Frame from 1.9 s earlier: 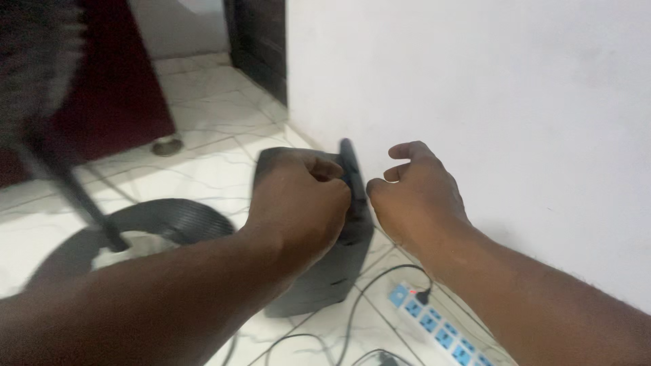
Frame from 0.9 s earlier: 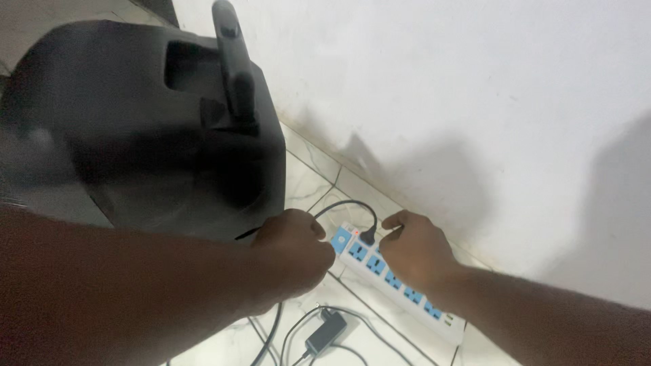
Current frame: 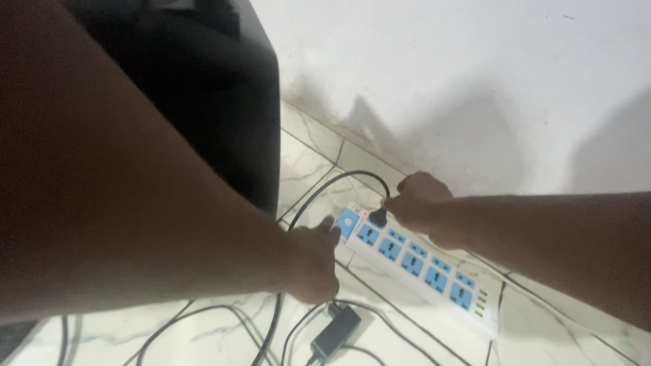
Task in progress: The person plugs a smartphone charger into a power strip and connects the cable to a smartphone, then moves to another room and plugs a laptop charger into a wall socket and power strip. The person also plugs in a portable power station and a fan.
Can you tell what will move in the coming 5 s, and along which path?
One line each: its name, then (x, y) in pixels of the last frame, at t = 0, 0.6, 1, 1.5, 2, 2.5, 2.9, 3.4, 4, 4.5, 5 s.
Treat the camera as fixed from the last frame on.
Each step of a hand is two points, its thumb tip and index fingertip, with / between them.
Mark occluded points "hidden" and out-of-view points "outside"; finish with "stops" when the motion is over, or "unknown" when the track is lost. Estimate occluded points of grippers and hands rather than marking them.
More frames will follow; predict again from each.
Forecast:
black power plug with cord: (378, 217) (378, 219) (375, 215) (377, 217) (374, 219) (380, 205) (400, 181) (368, 230) hidden hidden hidden
left hand: (321, 278)/(333, 224) (328, 278)/(332, 250) (341, 283)/(345, 222) (332, 281)/(352, 225) (332, 283)/(349, 237) (341, 271)/(343, 239) (353, 276)/(341, 257) (304, 225)/(287, 243) outside unknown
right hand: (380, 203)/(397, 196) (378, 213)/(385, 214) (371, 218)/(380, 219) (373, 220)/(381, 222) (372, 220)/(379, 223) (376, 205)/(382, 206) (388, 177)/(395, 184) (359, 207)/(360, 218) (228, 261)/(228, 269) unknown

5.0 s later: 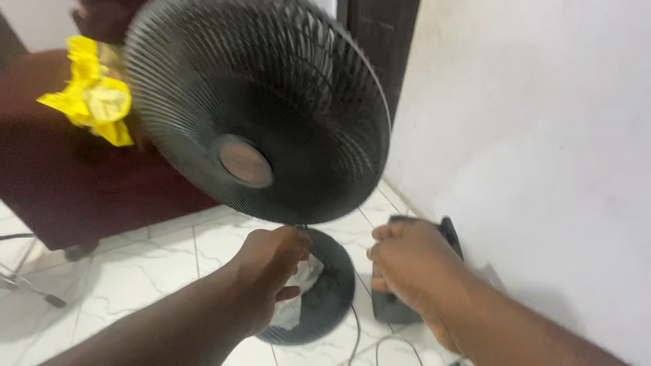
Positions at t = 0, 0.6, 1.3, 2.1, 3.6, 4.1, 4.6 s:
left hand: (304, 244)/(308, 247) (160, 148)/(178, 172) unknown
right hand: (381, 258)/(375, 244) (325, 194)/(352, 175) unknown

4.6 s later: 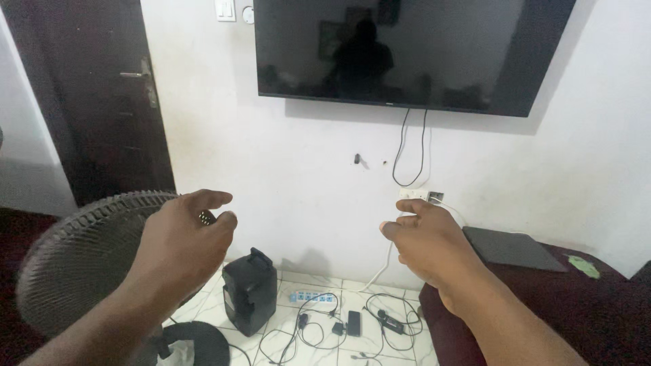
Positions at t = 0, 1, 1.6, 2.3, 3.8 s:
left hand: (227, 224)/(221, 203) (22, 339)/(74, 256) outside unknown
right hand: (387, 227)/(404, 208) (382, 358)/(419, 301) outside outside unknown

